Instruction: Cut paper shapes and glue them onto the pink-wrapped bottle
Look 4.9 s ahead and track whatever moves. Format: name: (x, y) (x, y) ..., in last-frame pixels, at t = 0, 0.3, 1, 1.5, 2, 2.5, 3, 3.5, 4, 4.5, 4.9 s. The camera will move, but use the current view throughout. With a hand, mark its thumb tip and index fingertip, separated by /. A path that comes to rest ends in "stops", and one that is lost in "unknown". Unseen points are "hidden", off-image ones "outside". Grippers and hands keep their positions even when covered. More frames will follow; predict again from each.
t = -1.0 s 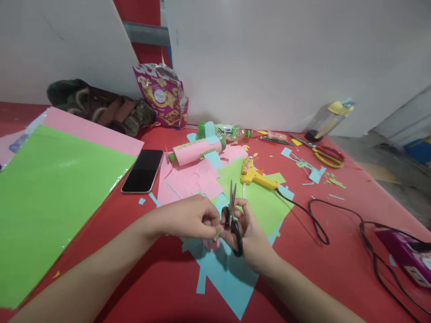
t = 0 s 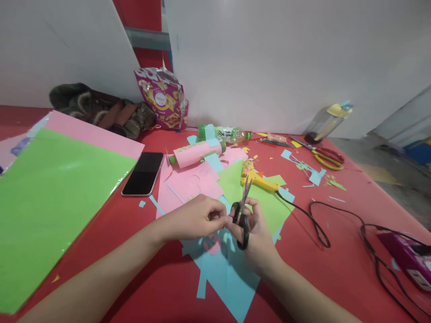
black-handled scissors: (241, 211) (239, 209) (225, 220) (226, 220) (227, 220) (227, 221) (227, 221) (226, 222) (225, 223) stops
small green paper piece: (227, 222) (223, 200) (216, 183) (219, 190) (221, 196) (221, 196) (220, 196) (219, 198) (217, 200) stops
left hand: (226, 219)/(220, 230) (221, 201)/(214, 212) (215, 182)/(208, 195) (218, 192)/(212, 203) (219, 195)/(214, 207) (218, 195)/(213, 207) (218, 195)/(213, 207) (217, 198)/(211, 210) (216, 199)/(204, 212) (214, 202)/(203, 214) (210, 204)/(203, 214)
right hand: (226, 219)/(243, 204) (223, 223)/(240, 207) (232, 242)/(223, 217) (234, 241)/(224, 219) (234, 241)/(225, 219) (235, 242)/(226, 221) (234, 241)/(225, 221) (232, 243)/(225, 223) (231, 245)/(225, 226) stops

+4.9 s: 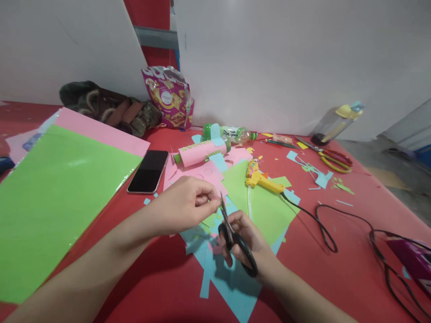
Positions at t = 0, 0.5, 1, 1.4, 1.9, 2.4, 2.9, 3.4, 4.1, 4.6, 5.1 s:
black-handled scissors: (229, 226) (229, 226) (248, 211) (251, 212) (249, 211) (231, 224) stops
small green paper piece: (221, 202) (221, 202) (232, 214) (235, 221) (231, 211) (221, 200) (222, 206) (222, 208) (225, 211) (224, 208) (225, 207)
left hand: (215, 205)/(208, 214) (219, 202)/(209, 212) (229, 212)/(219, 225) (232, 218)/(222, 231) (227, 210)/(221, 222) (219, 200)/(205, 211) (218, 208)/(204, 219) (220, 210)/(212, 224) (222, 212)/(213, 225) (221, 210)/(211, 222) (224, 210)/(212, 221)
right hand: (235, 248)/(228, 228) (235, 249)/(227, 226) (236, 223)/(249, 209) (236, 221)/(252, 210) (236, 220)/(249, 210) (237, 244)/(229, 223) (238, 245)/(229, 223) (243, 249)/(231, 224) (243, 249)/(231, 225) (240, 244)/(233, 227) (246, 241)/(233, 226)

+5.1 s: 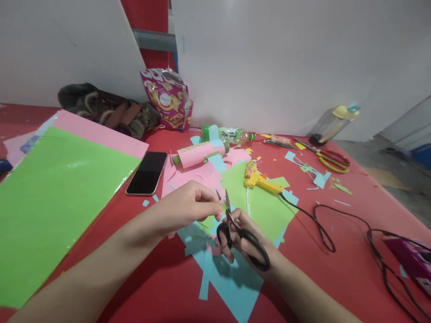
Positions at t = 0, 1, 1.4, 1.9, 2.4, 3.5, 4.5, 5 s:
black-handled scissors: (232, 223) (232, 221) (234, 222) (234, 222) (234, 222) (241, 215) (249, 210) (252, 208)
small green paper piece: (224, 208) (226, 205) (229, 205) (231, 206) (231, 205) (228, 231) (228, 218) (236, 215)
left hand: (223, 211)/(210, 222) (224, 207)/(220, 220) (228, 205)/(225, 220) (231, 205)/(226, 219) (230, 204)/(226, 217) (219, 230)/(216, 243) (227, 217)/(228, 223) (235, 213)/(223, 223)
right hand: (244, 241)/(232, 227) (237, 239)/(232, 226) (238, 235)/(233, 225) (236, 234)/(234, 222) (236, 234)/(234, 221) (224, 229)/(241, 206) (232, 219)/(248, 200) (236, 216)/(252, 199)

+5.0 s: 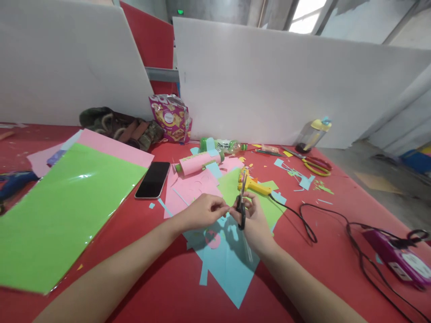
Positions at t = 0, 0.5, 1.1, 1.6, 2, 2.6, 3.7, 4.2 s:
black-handled scissors: (242, 203) (228, 208) (227, 211) (227, 208) (226, 209) (226, 209) (224, 213) (223, 214)
small green paper piece: (229, 209) (218, 186) (221, 193) (221, 193) (221, 192) (221, 192) (217, 194) (216, 197)
left hand: (228, 208)/(218, 217) (217, 185)/(212, 196) (219, 191)/(214, 204) (220, 191)/(215, 204) (220, 192)/(214, 204) (219, 192)/(215, 204) (217, 195)/(207, 205) (216, 197)/(202, 205)
right hand: (229, 209)/(242, 196) (230, 217)/(226, 206) (233, 221)/(225, 210) (234, 220)/(225, 209) (232, 220)/(225, 209) (232, 220)/(226, 211) (229, 222)/(224, 215) (229, 223)/(223, 215)

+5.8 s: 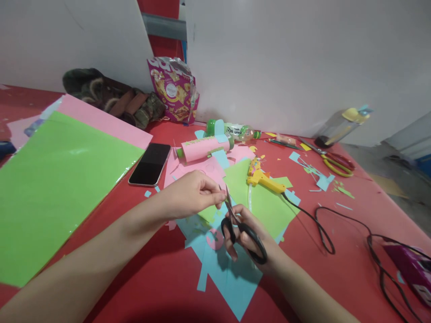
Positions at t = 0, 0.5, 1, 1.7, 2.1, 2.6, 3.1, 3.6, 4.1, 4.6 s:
small green paper piece: (226, 196) (226, 196) (228, 195) (234, 195) (234, 197) (235, 200) stops
left hand: (228, 196)/(219, 210) (227, 197)/(218, 211) (230, 195)/(223, 209) (235, 193)/(228, 210) (234, 194)/(223, 210) (237, 194)/(232, 211) (236, 196)/(232, 213) stops

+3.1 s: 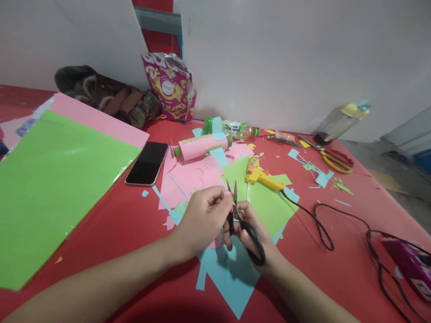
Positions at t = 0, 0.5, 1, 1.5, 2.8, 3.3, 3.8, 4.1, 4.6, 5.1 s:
black-handled scissors: (236, 215) (236, 216) (238, 216) (238, 216) (236, 217) (249, 205) (249, 209) (246, 212) (246, 209) (256, 204)
small green paper piece: (233, 201) (233, 201) (234, 201) (234, 201) (232, 199) (239, 206) (233, 225) (229, 231) (229, 227) (237, 213)
left hand: (234, 195)/(230, 212) (233, 193)/(227, 215) (236, 194)/(230, 214) (234, 195)/(230, 214) (234, 194)/(228, 216) (235, 203)/(225, 218) (224, 226)/(218, 236) (219, 231)/(210, 234) (221, 228)/(215, 232) (235, 216)/(225, 224)
right hand: (243, 233)/(234, 214) (242, 233)/(234, 216) (247, 234)/(234, 215) (244, 233)/(234, 216) (237, 232)/(234, 216) (243, 215)/(247, 199) (232, 225)/(245, 202) (227, 236)/(243, 206) (228, 227)/(244, 203) (238, 211)/(256, 198)

